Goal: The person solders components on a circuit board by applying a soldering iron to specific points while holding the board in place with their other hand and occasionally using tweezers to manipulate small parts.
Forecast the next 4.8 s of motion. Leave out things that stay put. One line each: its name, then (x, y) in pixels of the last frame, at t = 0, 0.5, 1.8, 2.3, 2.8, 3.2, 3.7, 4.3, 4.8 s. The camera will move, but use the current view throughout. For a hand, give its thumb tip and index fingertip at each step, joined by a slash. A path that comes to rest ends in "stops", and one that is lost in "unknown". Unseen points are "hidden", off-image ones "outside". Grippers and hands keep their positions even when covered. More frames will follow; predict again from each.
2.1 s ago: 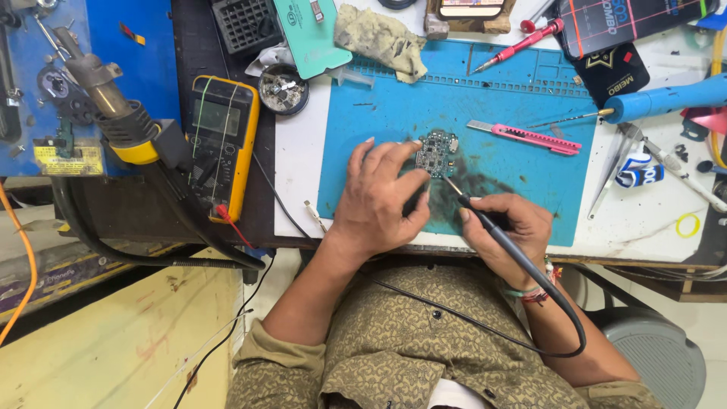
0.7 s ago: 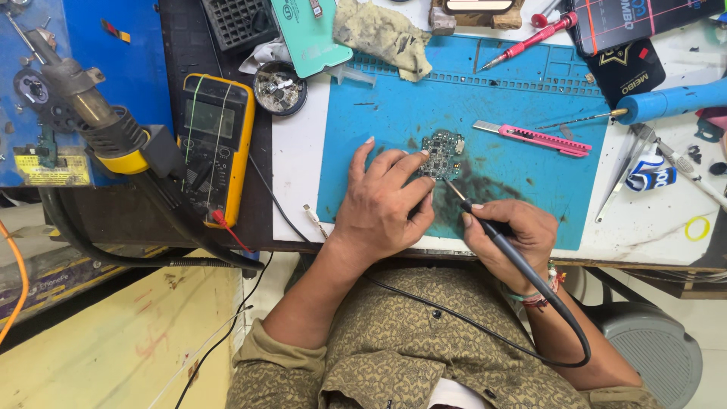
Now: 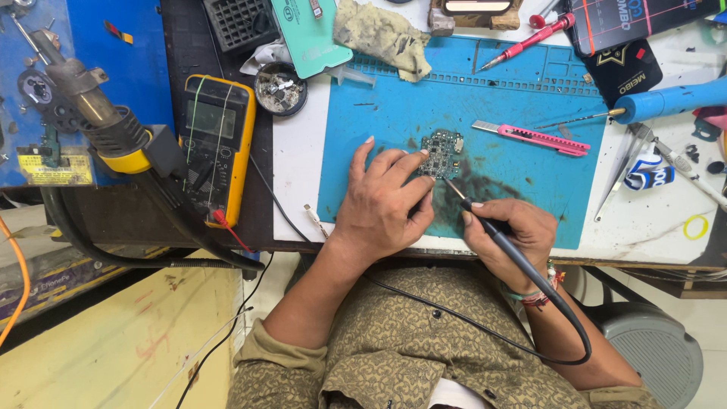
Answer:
black soldering iron: (494, 234) (494, 233) (496, 229) (495, 230) (496, 230) (497, 229) (499, 228) (522, 226) (498, 236)
right hand: (468, 217)/(476, 206) (469, 216)/(476, 208) (471, 211)/(480, 203) (470, 211)/(479, 203) (471, 211)/(480, 202) (472, 209)/(480, 200) (474, 209)/(484, 201) (498, 201)/(506, 194) (473, 215)/(483, 206)

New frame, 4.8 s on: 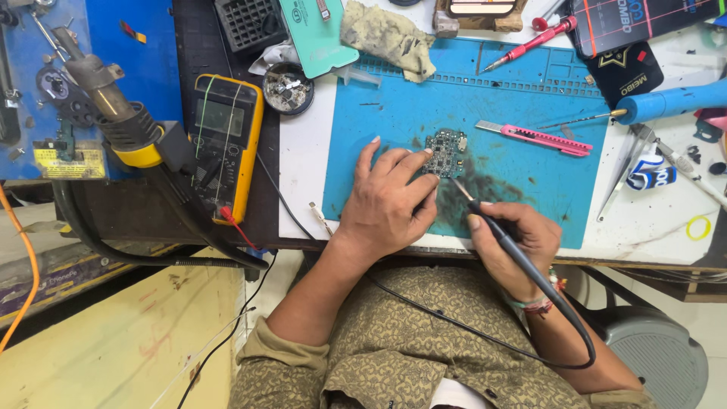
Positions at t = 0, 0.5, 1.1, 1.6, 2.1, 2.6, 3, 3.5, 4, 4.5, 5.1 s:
black soldering iron: (500, 234) (496, 231) (496, 231) (495, 231) (495, 232) (500, 232) (534, 231) (519, 230) (555, 194) stops
round tin of small parts: (287, 87) (287, 87) (287, 87) (287, 87) (287, 87) (287, 87) (287, 87) (287, 87) (287, 87) (289, 96) (404, 185)
metal tweezers: (620, 175) (620, 175) (620, 175) (620, 175) (620, 175) (620, 175) (620, 175) (620, 175) (641, 160) (593, 195) (536, 236)
left hand: (432, 195)/(431, 180) (433, 197)/(431, 182) (432, 196)/(430, 183) (432, 197)/(430, 182) (430, 197)/(431, 182) (431, 196)/(430, 181) (429, 195)/(429, 175) (414, 187)/(409, 159) (327, 108)/(259, 71) (316, 112)/(258, 80) (416, 206)/(387, 162)
right hand: (474, 214)/(485, 204) (470, 211)/(480, 204) (470, 211)/(478, 204) (469, 210)/(478, 203) (470, 212)/(478, 203) (474, 210)/(484, 203) (507, 201)/(516, 196) (493, 219)/(505, 188) (623, 196)/(631, 184) (619, 182)/(631, 192) (510, 228)/(516, 217)

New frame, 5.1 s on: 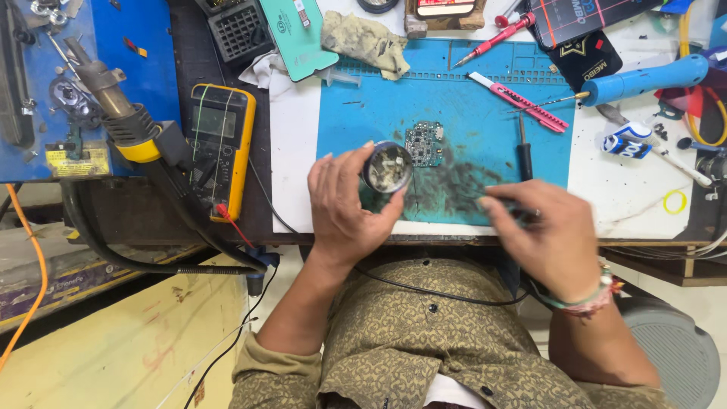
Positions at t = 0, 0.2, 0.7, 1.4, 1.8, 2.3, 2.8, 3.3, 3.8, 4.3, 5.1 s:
round tin of small parts: (387, 168) (394, 183) (396, 191) (390, 187) (389, 185) (389, 182) (393, 185) (395, 188) (394, 194) (393, 194) (359, 148)
metal tweezers: (517, 208) (496, 207) (451, 224) (428, 221) (442, 200) (441, 198) (448, 201) (445, 204) (452, 195) (473, 178) (452, 217)
left hand: (401, 189)/(368, 146) (406, 200)/(376, 163) (405, 206)/(383, 175) (409, 201)/(373, 174) (406, 204)/(371, 165) (410, 200)/(371, 174) (411, 204)/(376, 176) (409, 209)/(378, 179) (403, 220)/(380, 176) (396, 218)/(384, 172) (433, 208)/(437, 192)
right hand: (491, 202)/(496, 191) (470, 203)/(477, 189) (432, 219)/(429, 202) (426, 216)/(412, 189) (426, 199)/(420, 180) (426, 194)/(421, 179) (428, 191)/(425, 177) (431, 196)/(425, 183) (432, 187)/(424, 175) (441, 177)/(436, 166) (439, 212)/(445, 192)

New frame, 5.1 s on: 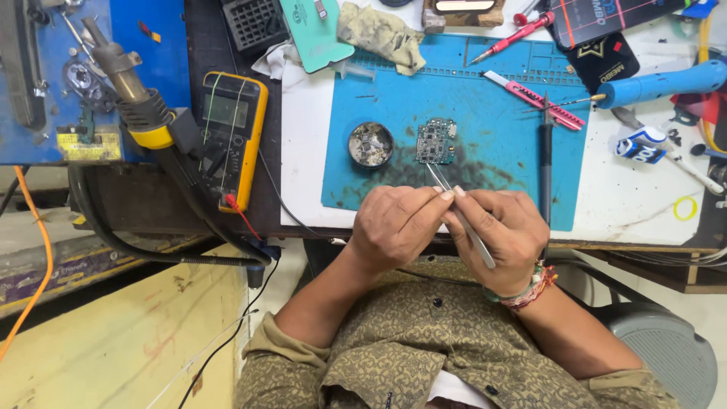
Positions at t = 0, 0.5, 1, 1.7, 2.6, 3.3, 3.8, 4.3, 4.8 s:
black soldering iron: (545, 159) (545, 159) (543, 165) (568, 182) (481, 211) stops
metal tweezers: (461, 216) (435, 199) (399, 177) stops
left hand: (442, 206)/(448, 190) (442, 195)/(442, 177) (413, 171)/(413, 155) stops
right hand: (448, 210)/(455, 191) (449, 235)/(467, 191) (546, 194)/(543, 184) (529, 191)/(569, 176) (464, 204)/(472, 195) stops

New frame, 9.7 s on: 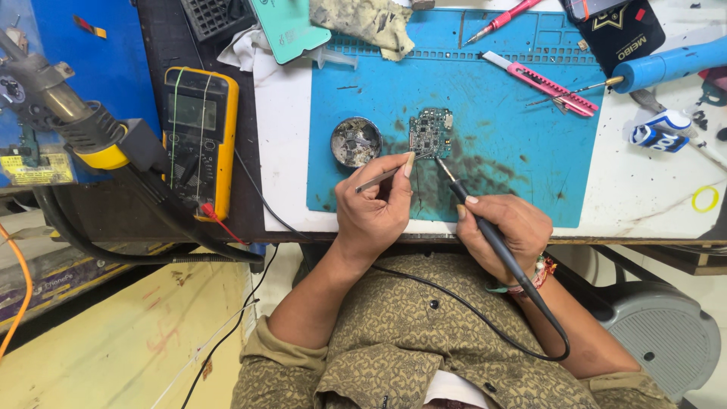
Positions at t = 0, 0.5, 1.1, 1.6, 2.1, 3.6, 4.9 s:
black soldering iron: (480, 220) (482, 220) (484, 219) (483, 219) (484, 218) (482, 220) (508, 204)
right hand: (462, 207)/(471, 201) (463, 206)/(472, 200) (464, 205)/(475, 198) (464, 205)/(475, 198) (465, 203)/(475, 196) (464, 206)/(473, 199) (491, 194)/(497, 184)

